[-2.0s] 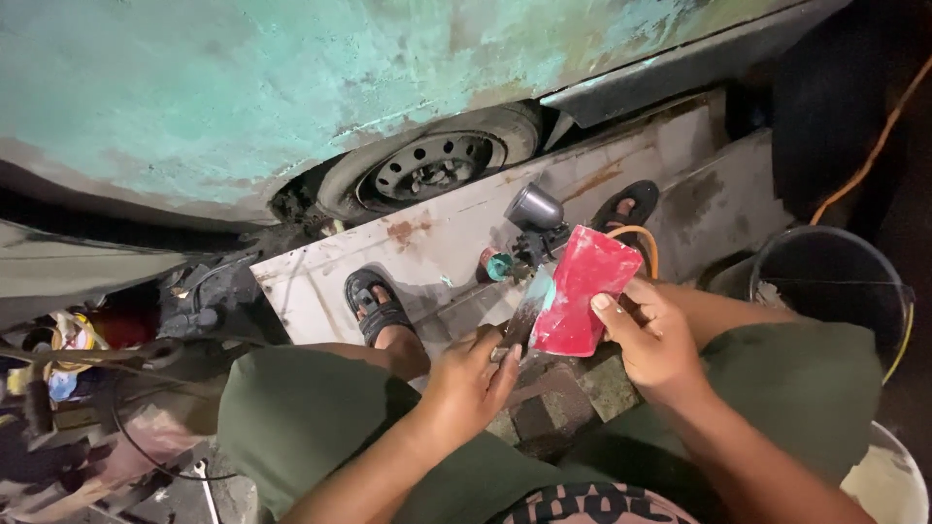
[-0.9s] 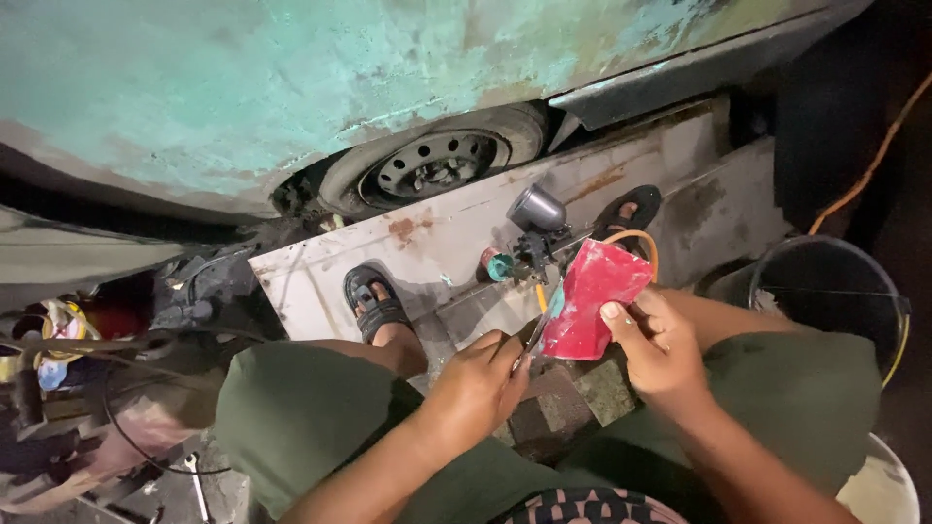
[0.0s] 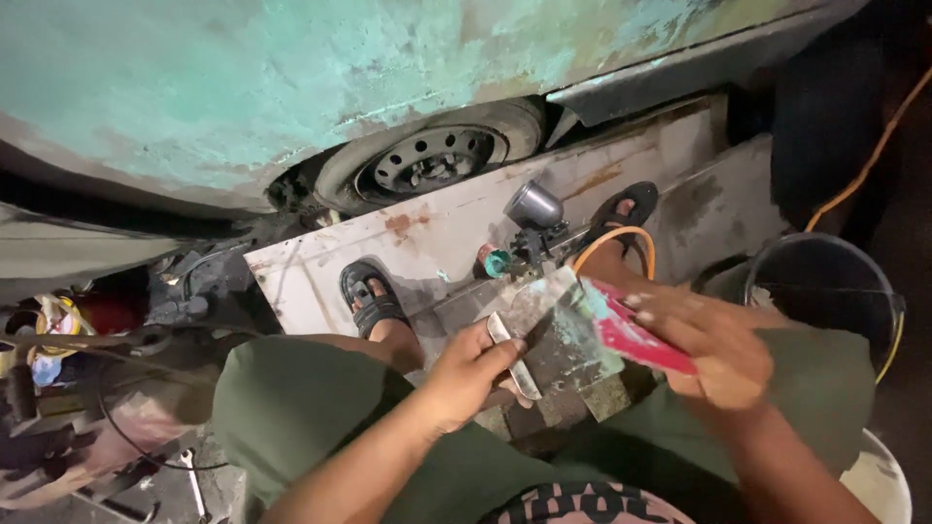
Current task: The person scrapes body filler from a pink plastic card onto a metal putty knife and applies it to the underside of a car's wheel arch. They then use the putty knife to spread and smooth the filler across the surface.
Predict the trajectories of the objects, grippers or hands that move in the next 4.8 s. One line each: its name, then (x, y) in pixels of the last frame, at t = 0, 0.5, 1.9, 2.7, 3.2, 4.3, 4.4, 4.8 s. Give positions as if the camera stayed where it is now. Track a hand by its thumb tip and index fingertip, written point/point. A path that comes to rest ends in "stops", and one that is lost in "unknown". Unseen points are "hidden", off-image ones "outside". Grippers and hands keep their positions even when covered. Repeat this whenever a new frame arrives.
pink plastic card: (635, 330) (624, 316) (608, 347) (618, 295) (640, 296) (608, 299) stops
metal putty knife: (550, 333) (544, 327) (534, 335) (563, 319) (526, 323) (543, 336) (552, 322) (543, 311)
left hand: (521, 342)/(518, 350) (511, 346)/(509, 354) (528, 349)/(531, 346) (533, 374)/(551, 322) (505, 359)/(517, 330) (531, 359)/(543, 323) (532, 370)/(542, 322) (502, 358)/(536, 315)
right hand: (660, 378)/(646, 317) (636, 342)/(636, 304) (630, 371)/(620, 338) (636, 307)/(629, 293) (659, 318)/(644, 303) (626, 309)/(619, 297) (623, 306)/(614, 293) (619, 312)/(610, 293)

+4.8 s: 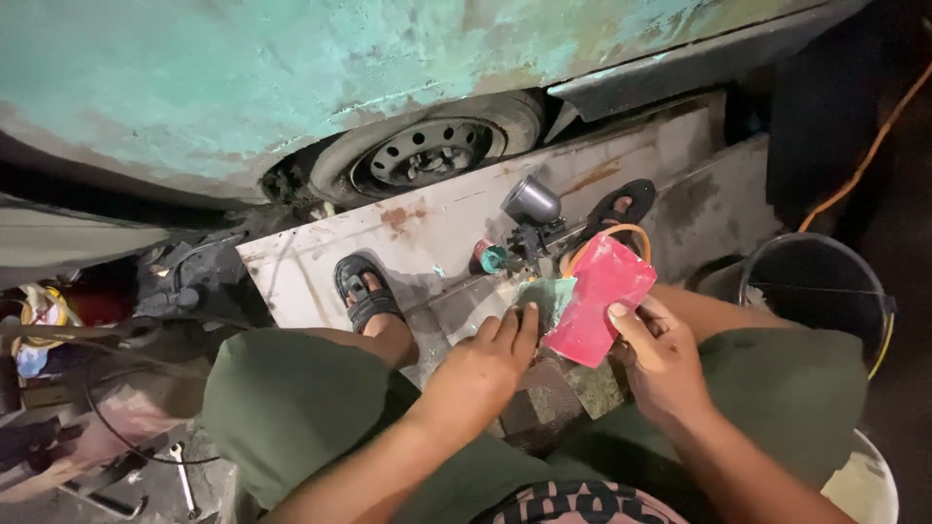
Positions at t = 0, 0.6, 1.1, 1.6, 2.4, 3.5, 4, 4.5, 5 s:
pink plastic card: (599, 298) (597, 310) (647, 278) (597, 282) (573, 289) (606, 218) (604, 249) (599, 192) (592, 209)
metal putty knife: (539, 307) (550, 349) (524, 302) (539, 301) (524, 319) (501, 243) (511, 279) (537, 215) (492, 226)
left hand: (497, 354)/(532, 311) (511, 353)/(520, 355) (507, 328)/(496, 314) (498, 348)/(531, 308) (496, 335)/(493, 339) (461, 295)/(457, 257) (467, 307)/(468, 305) (504, 275)/(524, 226) (472, 248)/(480, 254)
right hand: (616, 310)/(607, 290) (643, 355)/(613, 316) (666, 296)/(667, 287) (606, 296)/(600, 280) (614, 302)/(582, 290) (623, 230)/(621, 214) (638, 270)/(618, 242) (612, 205)/(613, 180) (621, 205)/(601, 174)

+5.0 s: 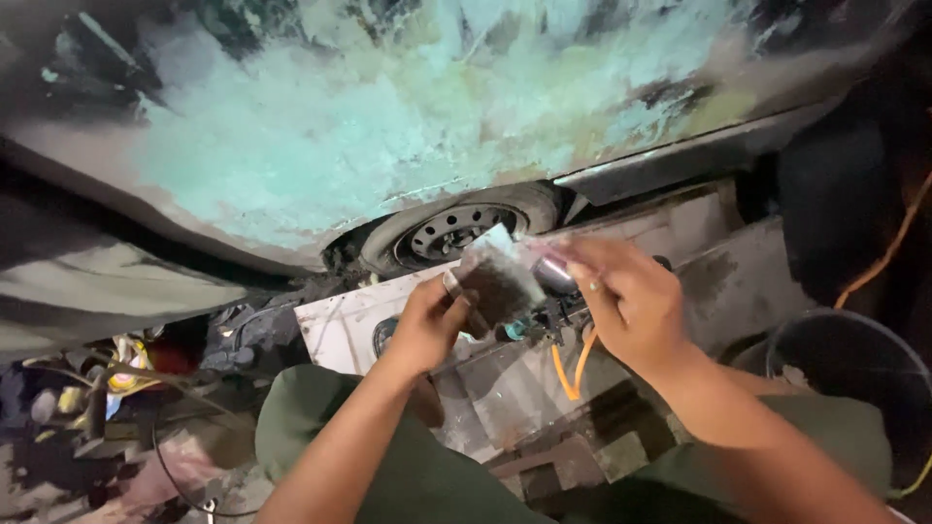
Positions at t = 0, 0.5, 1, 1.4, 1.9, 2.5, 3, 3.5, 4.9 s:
pink plastic card: (553, 258) (608, 242) (683, 320) (672, 331) (669, 326) (661, 248) (703, 50) (697, 75) (682, 210)
metal putty knife: (495, 279) (493, 223) (666, 154) (690, 37) (698, 81) (620, 174) (527, 263) (533, 267) (475, 75)
left hand: (479, 297)/(486, 302) (461, 251)/(472, 244) (651, 158)/(637, 173) (664, 37)/(659, 34) (689, 94)/(657, 114) (615, 193)/(602, 199) (519, 280)/(518, 283) (522, 279)/(533, 287) (441, 74)/(438, 81)
right hand: (573, 255)/(559, 234) (627, 258)/(630, 258) (696, 326)/(700, 316) (702, 339)/(695, 335) (702, 330)/(695, 325) (677, 247)/(676, 262) (728, 29)/(723, 35) (699, 65)/(690, 69) (698, 216)/(693, 227)

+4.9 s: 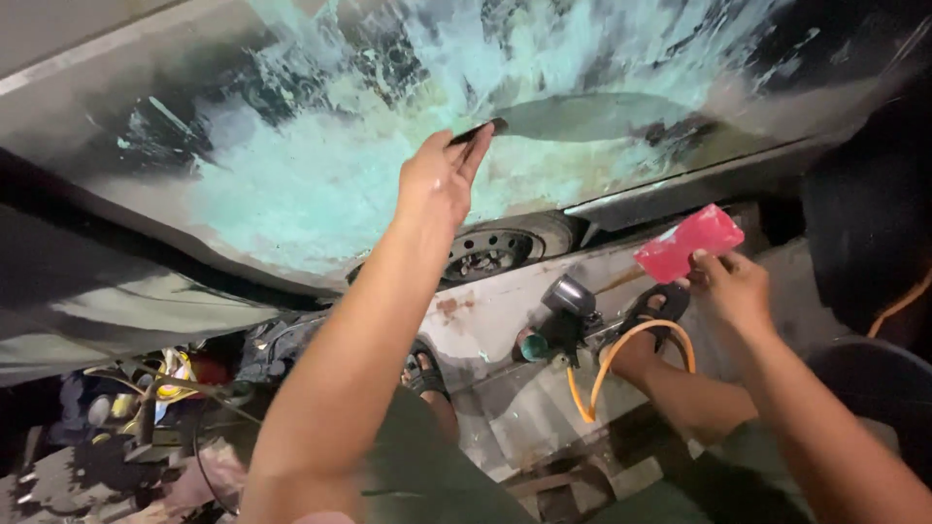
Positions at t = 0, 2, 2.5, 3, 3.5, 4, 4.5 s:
pink plastic card: (689, 243) (514, 339) stops
metal putty knife: (478, 132) (367, 212) (368, 212) (369, 211) (372, 219) (338, 238) (294, 261)
paint spray gun with orange hose: (568, 316) (568, 316) (574, 317) (575, 320) (629, 310) (684, 331) hidden
left hand: (446, 135)/(446, 136) (355, 242)/(374, 236) unknown
right hand: (698, 253)/(694, 264) (519, 333)/(524, 332) (570, 333)/(587, 326) (564, 339)/(583, 326) (621, 322)/(617, 332) (635, 366)/(644, 354) unknown

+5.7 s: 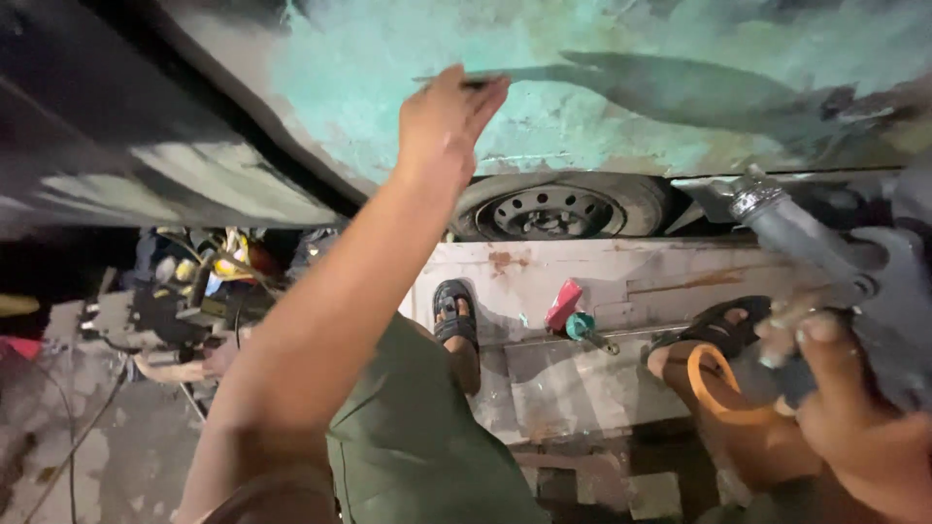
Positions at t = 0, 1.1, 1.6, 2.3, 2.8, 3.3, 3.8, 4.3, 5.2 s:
metal putty knife: (473, 79) (542, 86) (609, 78) (853, 68) outside (741, 129) (552, 135) outside (403, 171)
paint spray gun with orange hose: (859, 277) (887, 320) outside outside outside outside outside (803, 364) (799, 299)
left hand: (454, 76)/(469, 81) (538, 84)/(543, 84) (593, 73)/(592, 75) (842, 66)/(799, 78) outside unknown
right hand: (817, 317)/(803, 333) (818, 389)/(827, 379) outside outside outside outside outside (766, 395)/(753, 381) (745, 331)/(763, 318)

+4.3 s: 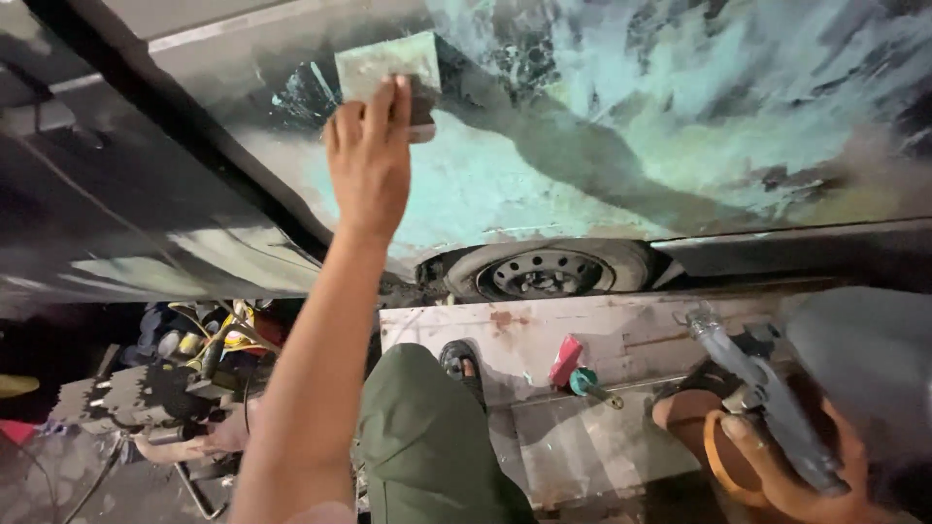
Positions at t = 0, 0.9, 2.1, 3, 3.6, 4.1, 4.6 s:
metal putty knife: (389, 83) (413, 245) (379, 156) (507, 231) (513, 181) (565, 118) (568, 158)
paint spray gun with orange hose: (779, 400) (762, 342) (828, 348) (853, 352) (907, 396) (926, 350) outside
left hand: (392, 116)/(399, 79) (399, 246)/(403, 249) (408, 183)/(373, 157) (501, 269)/(498, 230) (522, 187)/(497, 198) (525, 142)/(561, 66) (537, 199)/(583, 157)
right hand: (754, 432)/(739, 419) (723, 373)/(736, 360) (765, 387)/(840, 358) (791, 377)/(800, 363) (831, 429)/(824, 402) (863, 430)/(927, 427) (893, 404)/(905, 376)

